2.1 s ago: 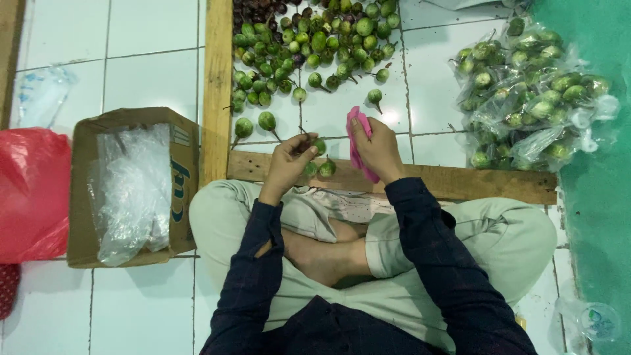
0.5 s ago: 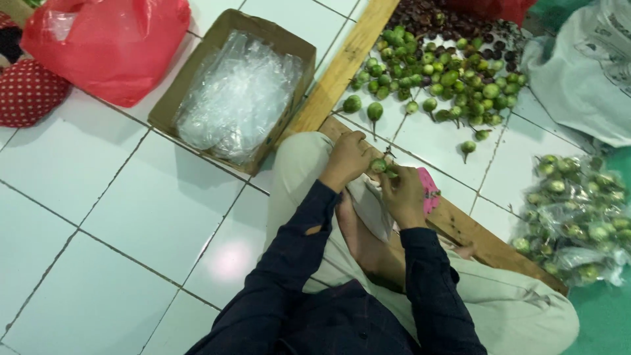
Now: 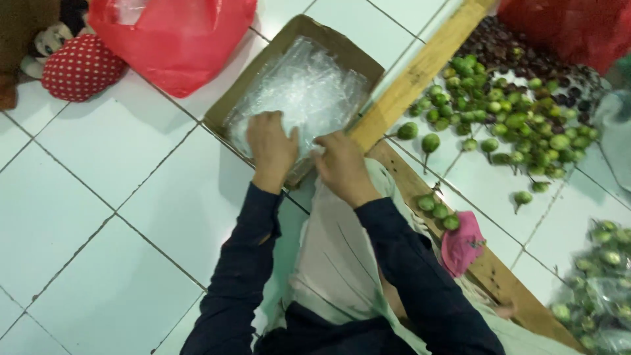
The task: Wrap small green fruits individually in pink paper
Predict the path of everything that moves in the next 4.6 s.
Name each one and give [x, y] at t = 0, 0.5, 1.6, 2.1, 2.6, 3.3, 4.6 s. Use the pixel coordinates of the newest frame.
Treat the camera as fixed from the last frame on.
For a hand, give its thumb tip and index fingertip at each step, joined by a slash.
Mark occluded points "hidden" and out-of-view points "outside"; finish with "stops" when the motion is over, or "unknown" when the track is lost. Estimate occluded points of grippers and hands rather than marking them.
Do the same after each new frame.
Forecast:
small clear plastic bag: hidden hidden [402, 123] [542, 190] [544, 190] [531, 190] [542, 193]
left hand: [295, 130]/[282, 115] [249, 123]/[251, 116] [369, 157]/[380, 135] [479, 188]/[503, 183] [520, 193]/[525, 169] [517, 197]/[520, 184] [515, 190]/[513, 187]
right hand: [313, 154]/[314, 143] [266, 154]/[269, 131] [406, 136]/[408, 130] [559, 208]/[547, 204] [528, 209]/[524, 197] [525, 202]/[525, 196] [527, 203]/[521, 203]

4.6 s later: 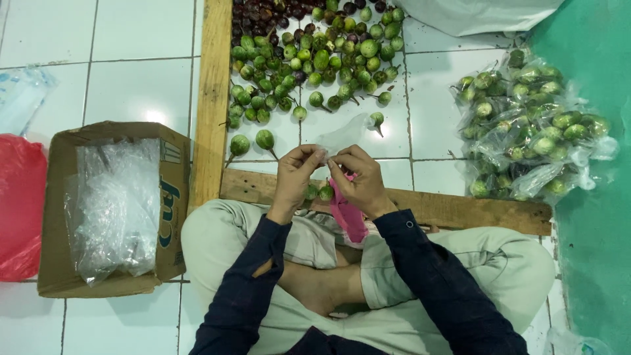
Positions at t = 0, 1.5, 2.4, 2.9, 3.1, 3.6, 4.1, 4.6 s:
small clear plastic bag: [341, 138] [327, 138] [341, 151] [347, 164] [341, 156] [345, 146] [338, 158] [332, 153]
left hand: [322, 151]/[322, 148] [268, 140]/[275, 136] [330, 163]/[321, 162] [339, 168]/[341, 164] [326, 158]/[324, 157] [328, 170]/[327, 170] [341, 174]/[335, 157] [318, 169]/[314, 165]
right hand: [330, 161]/[328, 163] [385, 124]/[371, 137] [352, 151]/[346, 153] [352, 153]/[349, 150] [364, 143]/[356, 144] [342, 168]/[338, 173] [347, 175]/[349, 154] [346, 164]/[360, 132]

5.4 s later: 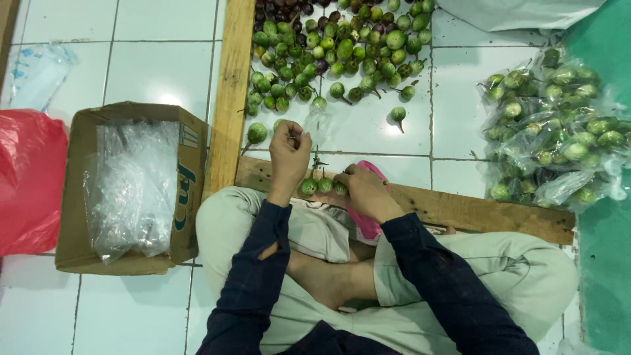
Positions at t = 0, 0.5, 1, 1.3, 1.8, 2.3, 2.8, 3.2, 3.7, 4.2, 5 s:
small clear plastic bag: [317, 125] [325, 124] [343, 151] [348, 151] [333, 139] [334, 140] [331, 139] [336, 148] [336, 149] [347, 155] [336, 147]
small round green fruit: [324, 185] [324, 185] [324, 185] [324, 185] [324, 185] [335, 181] [351, 153] [342, 144] [347, 148] [349, 146] hidden
small round green fruit: [340, 186] [347, 152] [359, 148] [355, 150] hidden hidden hidden hidden hidden hidden hidden
left hand: [305, 137]/[301, 134] [317, 140]/[316, 136] [346, 150]/[343, 157] [347, 148]/[343, 158] [316, 133]/[319, 130] [315, 132]/[319, 136] [308, 132]/[318, 133] [337, 147]/[342, 146] [334, 144]/[338, 144] [338, 144]/[341, 142] [322, 140]/[325, 137]
right hand: [347, 195]/[336, 183] [344, 156]/[341, 150] [354, 146]/[363, 165] [360, 151]/[368, 162] [336, 177]/[334, 163] [332, 194]/[329, 173] [349, 167]/[350, 142] [343, 155]/[351, 134] [351, 160]/[353, 132] [364, 152]/[364, 136] [313, 210]/[301, 195]

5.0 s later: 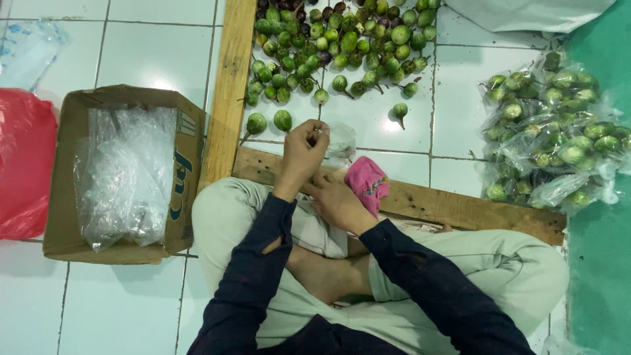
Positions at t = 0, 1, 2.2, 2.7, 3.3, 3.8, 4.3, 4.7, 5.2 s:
small clear plastic bag: [339, 141] [343, 147] [359, 146] [363, 143] [358, 144] [355, 143] [358, 137] [354, 143] [352, 162]
left hand: [325, 134]/[328, 131] [342, 138]/[345, 138] [347, 142]/[350, 133] [348, 140]/[356, 133] [342, 138]/[352, 132] [338, 137]/[349, 130] [353, 151]/[367, 148] [340, 149]/[350, 158] [345, 166]/[350, 171]
right hand: [313, 204]/[301, 188] [346, 150]/[356, 136] [373, 142]/[367, 131] [373, 148]/[367, 134] [380, 140]/[367, 127] [359, 153]/[355, 133] [353, 139]/[361, 143] [380, 129]/[379, 102] [371, 163]/[362, 163]

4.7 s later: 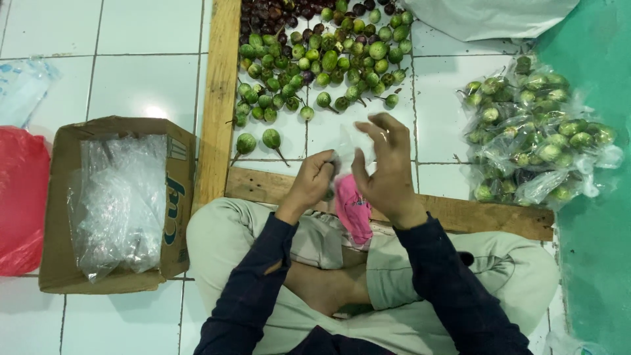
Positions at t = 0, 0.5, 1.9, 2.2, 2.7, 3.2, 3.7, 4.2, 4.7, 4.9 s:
small clear plastic bag: [341, 160] [340, 179] [392, 192] [387, 173] [480, 159] [587, 101] [577, 88] [575, 95] stops
left hand: [328, 166]/[338, 175] [333, 184]/[339, 188] [396, 180]/[404, 173] [386, 171]/[392, 161] [479, 162]/[472, 147] [583, 106]/[558, 82] [577, 95]/[555, 83] [545, 96]/[545, 92] [357, 137]/[352, 130] [303, 176]/[297, 172]
right hand: [362, 147]/[358, 123] [359, 178]/[351, 178] [401, 180]/[396, 169] [400, 188]/[396, 174] [529, 145]/[550, 133] outside [595, 99]/[609, 102] [547, 81]/[562, 73] [464, 118]/[473, 102] [439, 138]/[446, 121]

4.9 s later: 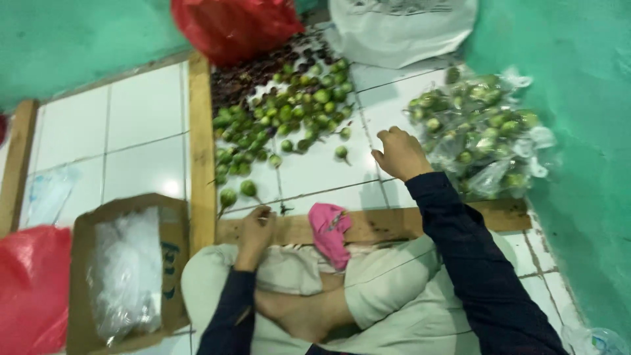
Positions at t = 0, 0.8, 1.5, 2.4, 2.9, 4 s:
pink cloth: [330, 233] [298, 220] [300, 199] [315, 189] [345, 165] [296, 217]
small round green fruit: [341, 152] [341, 152] [341, 152] [341, 152] [341, 152] [307, 219]
left hand: [274, 213]/[270, 210] [301, 199]/[304, 201] [295, 200]/[302, 186] [322, 216]/[318, 215] [322, 174]/[321, 159] [315, 223]/[314, 216]
right hand: [376, 154]/[380, 139] [306, 208]/[301, 200] [291, 192]/[298, 195] [311, 200]/[316, 202] [346, 170]/[347, 165] [302, 201]/[300, 201]

